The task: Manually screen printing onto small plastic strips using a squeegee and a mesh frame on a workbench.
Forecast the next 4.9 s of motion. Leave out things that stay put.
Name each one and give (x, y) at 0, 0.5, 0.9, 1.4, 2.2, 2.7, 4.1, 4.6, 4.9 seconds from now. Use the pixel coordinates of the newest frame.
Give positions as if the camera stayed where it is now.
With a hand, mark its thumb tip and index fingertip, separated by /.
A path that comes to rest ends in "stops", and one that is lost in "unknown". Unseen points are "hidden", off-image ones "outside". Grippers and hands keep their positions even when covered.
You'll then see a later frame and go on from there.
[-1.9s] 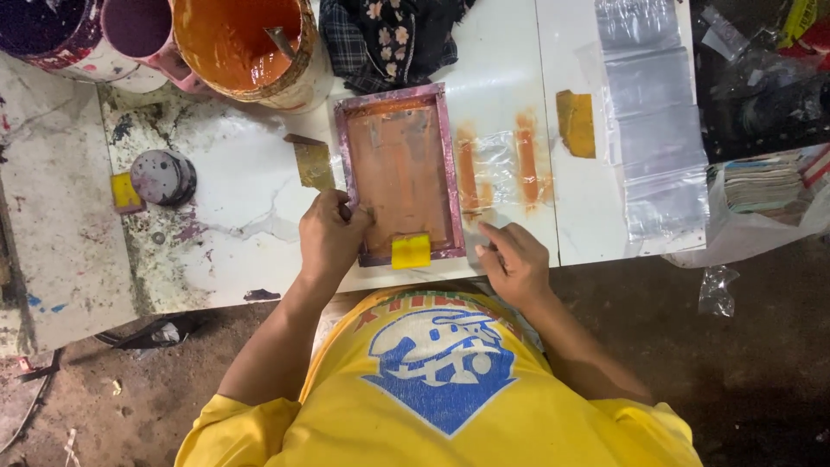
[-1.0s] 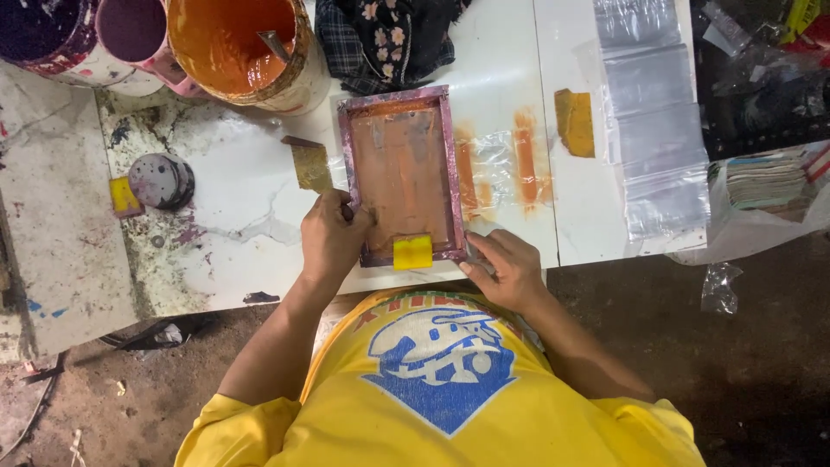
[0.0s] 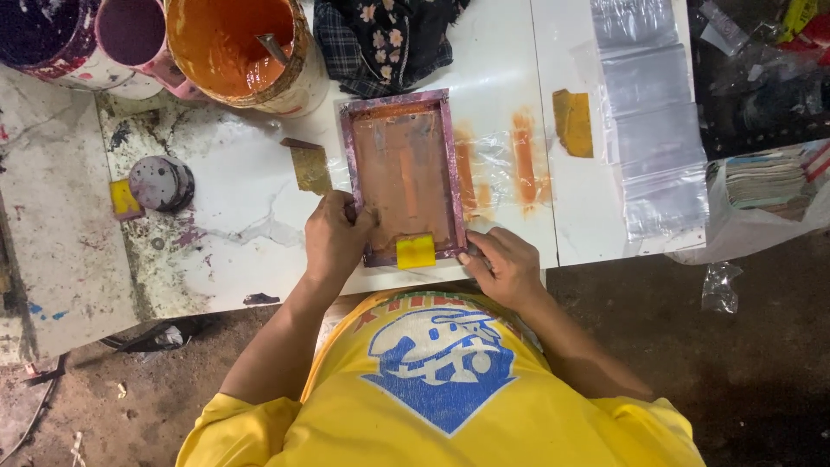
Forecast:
small yellow squeegee: (415, 252) (415, 252) (415, 252) (415, 252) (410, 230) (413, 185) (420, 239) (411, 139) (415, 134)
left hand: (365, 214)/(352, 205) (363, 215)/(351, 208) (368, 211)/(353, 205) (367, 228)/(346, 203) (394, 255)/(368, 205) (396, 259)/(363, 187) (394, 262)/(362, 185) stops
right hand: (461, 252)/(465, 238) (462, 251)/(467, 239) (459, 260)/(457, 237) (452, 260)/(455, 241) (421, 230)/(429, 229) (419, 188)/(423, 175) (435, 238)/(435, 236) (419, 144)/(425, 143) (421, 142)/(426, 136)

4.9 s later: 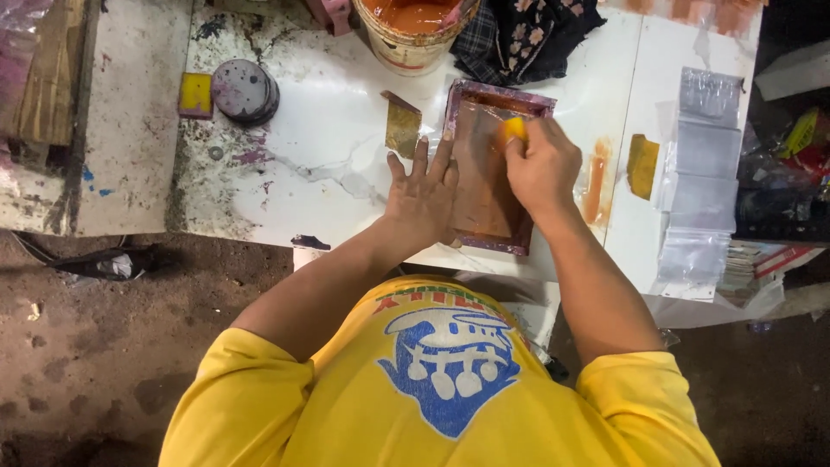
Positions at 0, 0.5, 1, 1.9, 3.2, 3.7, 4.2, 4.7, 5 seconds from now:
small yellow squeegee: (512, 131) (509, 122) (495, 141) (496, 201) (499, 118) (489, 178) (480, 216) (509, 153) (507, 129)
right hand: (513, 140)/(522, 136) (513, 130)/(519, 128) (499, 145)/(508, 152) (507, 210)/(504, 207) (506, 127)/(513, 127) (499, 184)/(502, 194) (491, 226)/(492, 228) (517, 153)/(518, 148) (506, 139)/(518, 138)

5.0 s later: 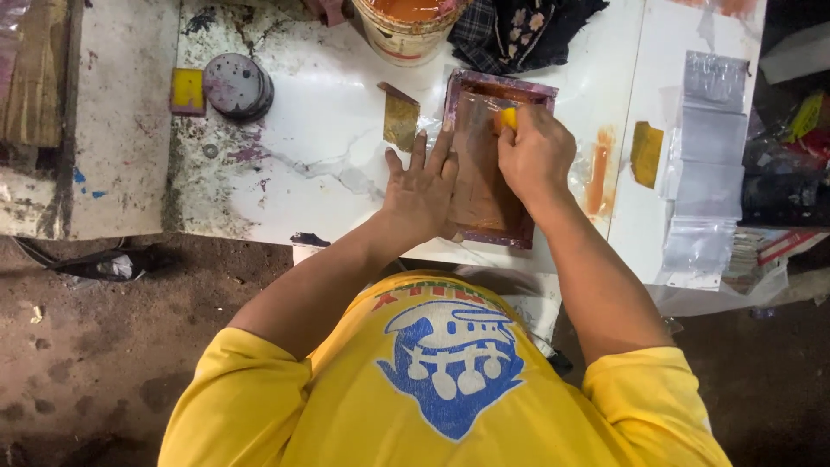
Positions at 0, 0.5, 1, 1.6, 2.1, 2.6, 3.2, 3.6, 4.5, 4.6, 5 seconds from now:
small yellow squeegee: (507, 119) (502, 102) (488, 168) (481, 199) (501, 175) (504, 126) (492, 131) (477, 210) (503, 182) (507, 151) (505, 133)
right hand: (506, 129)/(518, 128) (517, 101)/(520, 112) (498, 172)/(503, 179) (494, 208)/(496, 208) (498, 188)/(503, 181) (503, 134)/(514, 131) (498, 138)/(504, 148) (492, 218)/(500, 218) (509, 191)/(523, 188) (516, 159)/(527, 151) (509, 140)/(521, 140)

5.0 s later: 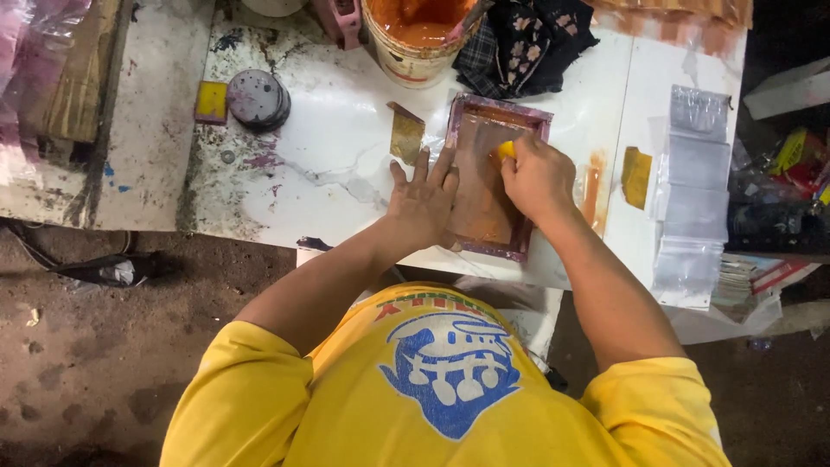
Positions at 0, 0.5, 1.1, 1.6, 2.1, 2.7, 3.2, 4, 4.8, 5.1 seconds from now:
small yellow squeegee: (504, 152) (501, 121) (485, 195) (491, 211) (511, 134) (505, 119) (487, 149) (475, 237) (505, 135) (511, 128)
right hand: (508, 158)/(520, 159) (508, 129)/(515, 133) (493, 200)/(498, 208) (498, 222)/(503, 221) (511, 141)/(519, 143) (511, 123)/(519, 126) (489, 152)/(498, 159) (486, 241)/(488, 242) (506, 145)/(515, 145) (513, 138)/(523, 138)

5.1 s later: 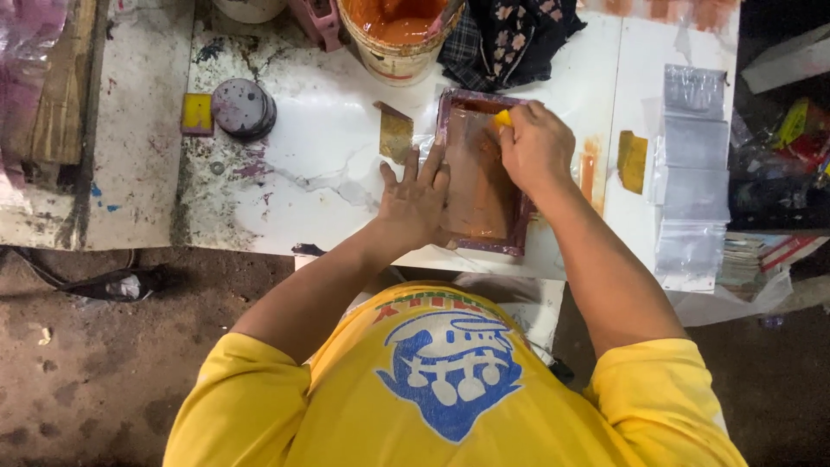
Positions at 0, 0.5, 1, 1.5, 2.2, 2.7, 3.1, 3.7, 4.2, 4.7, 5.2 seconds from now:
small yellow squeegee: (502, 119) (486, 133) (475, 215) (499, 175) (493, 134) (488, 127) (480, 185) (484, 213) (498, 130) (497, 128) (463, 137)
left hand: (456, 242)/(443, 168) (457, 244)/(445, 163) (450, 242)/(445, 166) (454, 244)/(444, 167) (454, 241)/(444, 168) (454, 248)/(446, 164) (451, 242)/(445, 167) (450, 246)/(445, 170) (448, 243)/(443, 169) (454, 243)/(445, 168) (458, 243)/(446, 149)
right hand: (504, 130)/(515, 129) (498, 134)/(499, 144) (486, 223)/(492, 225) (505, 177)/(508, 169) (495, 143)/(503, 138) (509, 131)/(502, 135) (489, 192)/(496, 197) (489, 228)/(491, 225) (504, 135)/(506, 129) (502, 137)/(509, 135) (474, 135)/(469, 141)

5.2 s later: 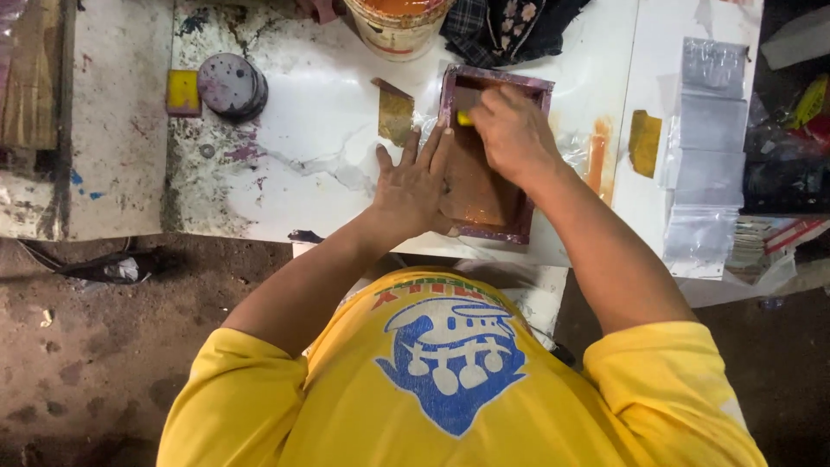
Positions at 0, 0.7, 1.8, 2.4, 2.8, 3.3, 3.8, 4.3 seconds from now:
small yellow squeegee: (466, 118) (470, 216) (505, 110) (496, 110) (487, 164) (486, 194) (507, 106) (505, 111)
right hand: (477, 116)/(472, 122) (478, 219)/(490, 220) (507, 121)/(514, 114) (513, 114)/(511, 119) (497, 171)/(504, 178) (497, 206)/(505, 206) (514, 114)/(517, 115) (508, 123)/(517, 120)

